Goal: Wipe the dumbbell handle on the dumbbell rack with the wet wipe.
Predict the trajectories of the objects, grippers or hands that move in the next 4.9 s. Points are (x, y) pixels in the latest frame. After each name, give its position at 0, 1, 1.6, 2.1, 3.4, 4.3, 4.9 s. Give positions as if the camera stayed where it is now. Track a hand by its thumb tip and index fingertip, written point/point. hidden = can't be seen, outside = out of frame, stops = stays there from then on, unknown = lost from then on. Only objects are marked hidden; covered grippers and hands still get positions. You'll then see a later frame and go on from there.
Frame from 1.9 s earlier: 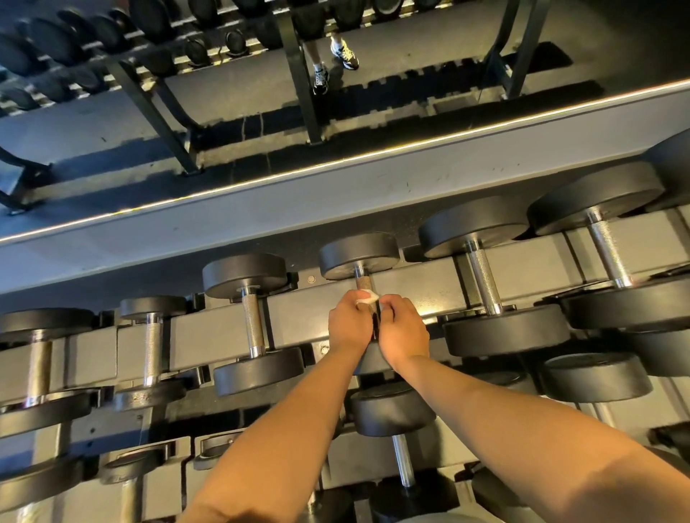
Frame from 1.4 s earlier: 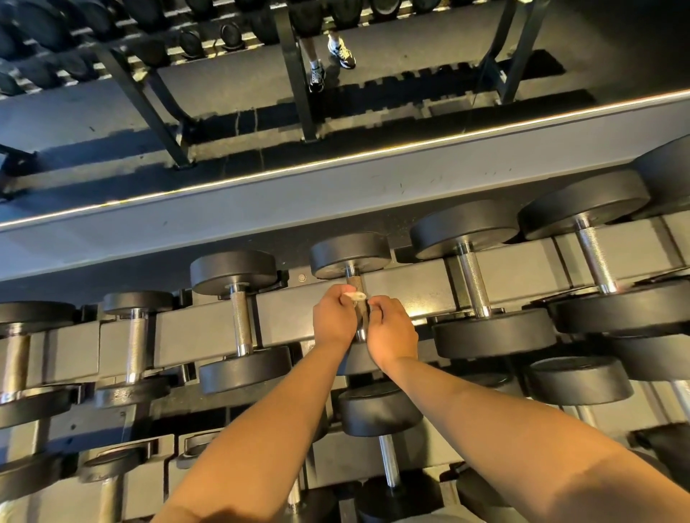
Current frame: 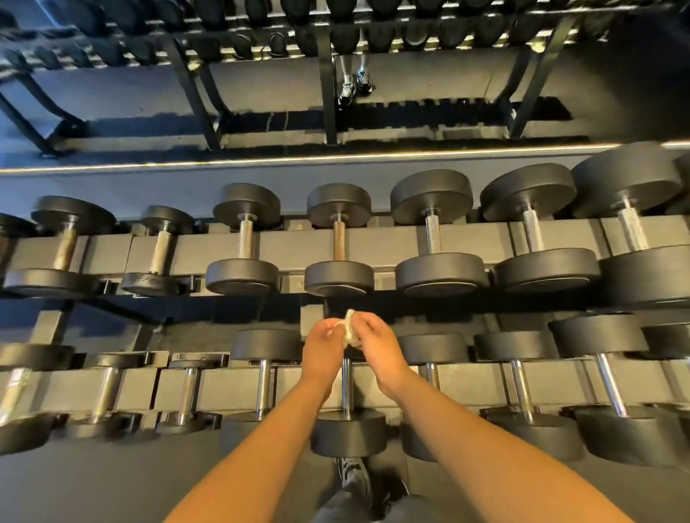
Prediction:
white wet wipe: (349, 328) (342, 394) (349, 374) (348, 376) (348, 399) (348, 380) (353, 400)
left hand: (340, 325)/(346, 322) (336, 404)/(338, 393) (335, 389)/(345, 396) (335, 393)/(343, 389) stops
right hand: (352, 316)/(346, 314) (347, 403)/(351, 390) (356, 376)/(349, 367) (355, 378)/(349, 371) (352, 399)/(344, 403) (353, 375)/(345, 374) (358, 406)/(348, 400)

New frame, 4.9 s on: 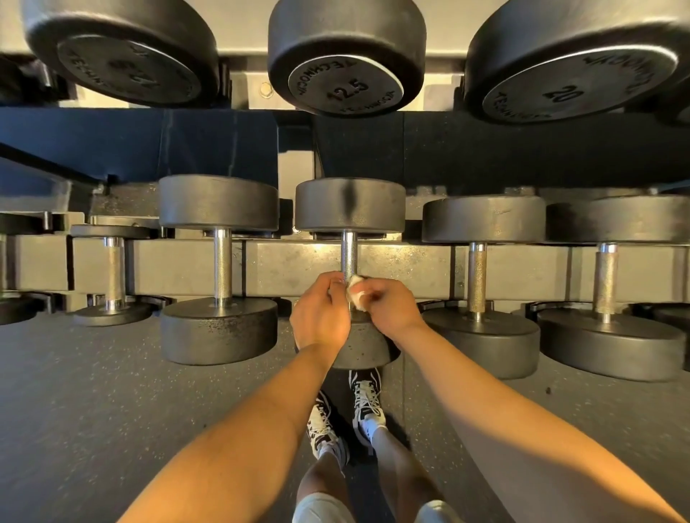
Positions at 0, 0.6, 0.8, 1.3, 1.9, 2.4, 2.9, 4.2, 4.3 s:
white wet wipe: (357, 290) (325, 257) (344, 246) (353, 259) (348, 268) (346, 299) (354, 276) (356, 253) (356, 247)
left hand: (330, 280)/(344, 275) (318, 258)/(319, 249) (350, 246)/(347, 238) (346, 245)/(360, 236) (351, 267)/(357, 262) (342, 298)/(355, 298) (335, 295)/(327, 268) (324, 292)/(336, 282) (324, 293)/(335, 282)
right hand: (364, 298)/(349, 289) (363, 276)/(358, 264) (367, 276)/(360, 265) (371, 280)/(364, 267) (372, 280)/(363, 267) (368, 283)/(358, 275) (373, 274)/(369, 268) (366, 254)/(365, 247) (352, 244)/(358, 240)

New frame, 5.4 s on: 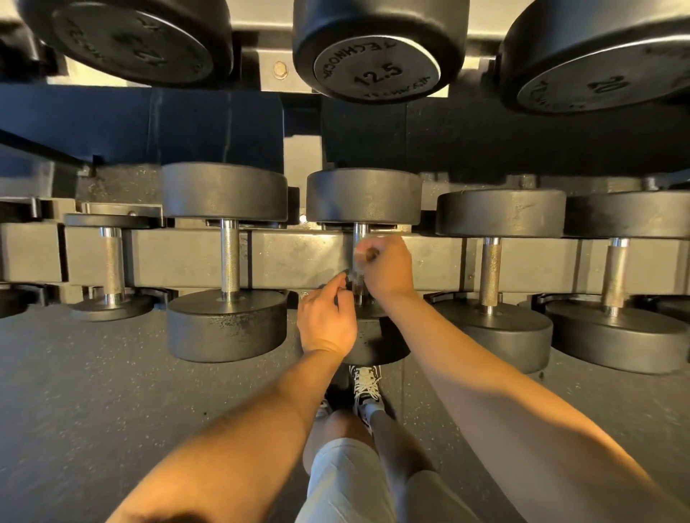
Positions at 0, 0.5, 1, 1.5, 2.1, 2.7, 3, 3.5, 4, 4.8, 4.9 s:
white wet wipe: (362, 258) (351, 270) (198, 142) outside outside outside outside outside outside outside outside
left hand: (338, 289)/(346, 275) (336, 276)/(344, 268) (185, 166)/(205, 151) outside outside outside outside outside outside outside outside
right hand: (361, 257)/(355, 251) (355, 281)/(345, 271) (213, 142)/(192, 129) outside outside outside outside outside outside outside outside

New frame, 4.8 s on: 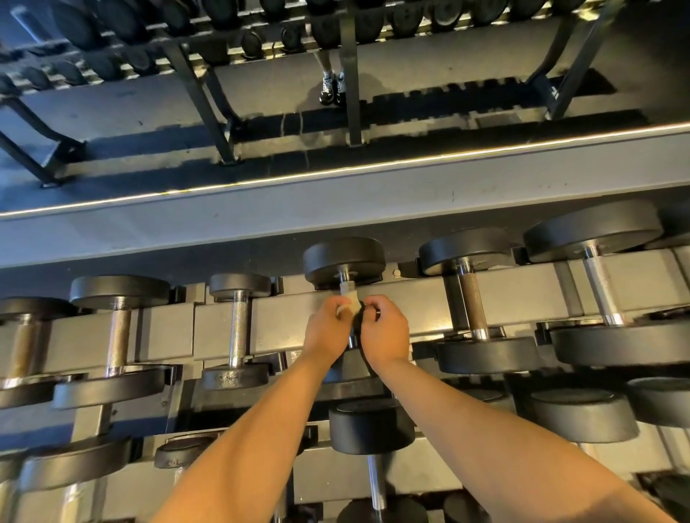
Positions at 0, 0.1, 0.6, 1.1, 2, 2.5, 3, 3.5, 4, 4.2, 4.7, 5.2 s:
white wet wipe: (349, 303) (349, 317) (347, 297) (356, 337) (348, 288) (341, 303) (345, 314) (351, 333) (345, 291) (348, 303) (347, 306) (344, 297)
left hand: (349, 306)/(355, 309) (347, 318)/(354, 320) (345, 305)/(354, 296) (355, 333)/(360, 336) (340, 312)/(340, 301) (333, 314)/(339, 307) (331, 317)/(348, 324) stops
right hand: (369, 306)/(362, 301) (368, 307)/(361, 300) (372, 307)/(363, 299) (372, 309)/(365, 300) (359, 288)/(358, 279) (355, 309)/(342, 296) (351, 317)/(342, 304) (349, 328)/(350, 328) (352, 290)/(348, 277) (351, 306)/(349, 291) (350, 306)/(347, 297) (351, 303)/(343, 292)

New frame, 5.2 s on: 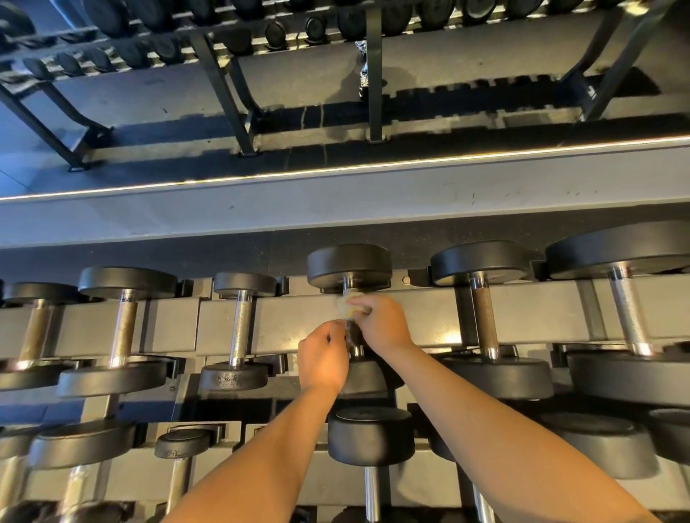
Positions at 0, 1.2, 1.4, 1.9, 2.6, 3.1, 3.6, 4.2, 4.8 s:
white wet wipe: (349, 304) (356, 338) (354, 338) (351, 304) (346, 291) (347, 296) (340, 296) (351, 302) (353, 321)
left hand: (336, 325)/(354, 332) (334, 321)/(352, 331) (336, 321)/(352, 326) (349, 314)/(355, 305) (346, 292)/(354, 293) (340, 297)/(351, 295) (338, 297)/(347, 297) (350, 309)/(363, 302) (352, 332)/(365, 327)
right hand: (356, 311)/(348, 298) (356, 336)/(357, 334) (359, 332)/(358, 333) (356, 308)/(349, 305) (363, 316)/(358, 298) (361, 317)/(358, 297) (362, 316)/(358, 300) (365, 314)/(359, 303) (374, 315)/(367, 300)

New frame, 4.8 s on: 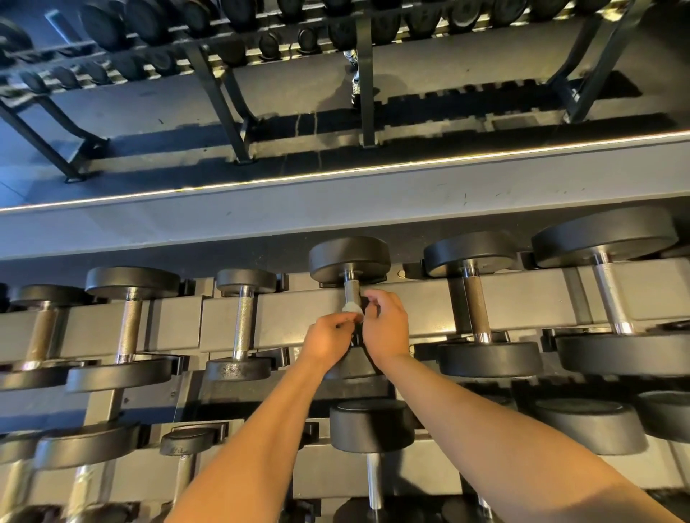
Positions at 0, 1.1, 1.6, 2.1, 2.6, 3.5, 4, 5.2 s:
white wet wipe: (351, 312) (336, 387) outside outside outside (363, 467) (370, 466) (372, 491)
left hand: (350, 322)/(363, 317) (320, 381)/(335, 372) (309, 520)/(322, 516) outside (333, 514)/(338, 506) (359, 460)/(364, 453) (365, 460)/(373, 454) (370, 497)/(382, 489)
right hand: (371, 304)/(364, 290) (348, 379)/(344, 357) outside outside outside/(353, 514) (377, 491)/(372, 480) (378, 494)/(374, 481) (381, 495)/(382, 478)

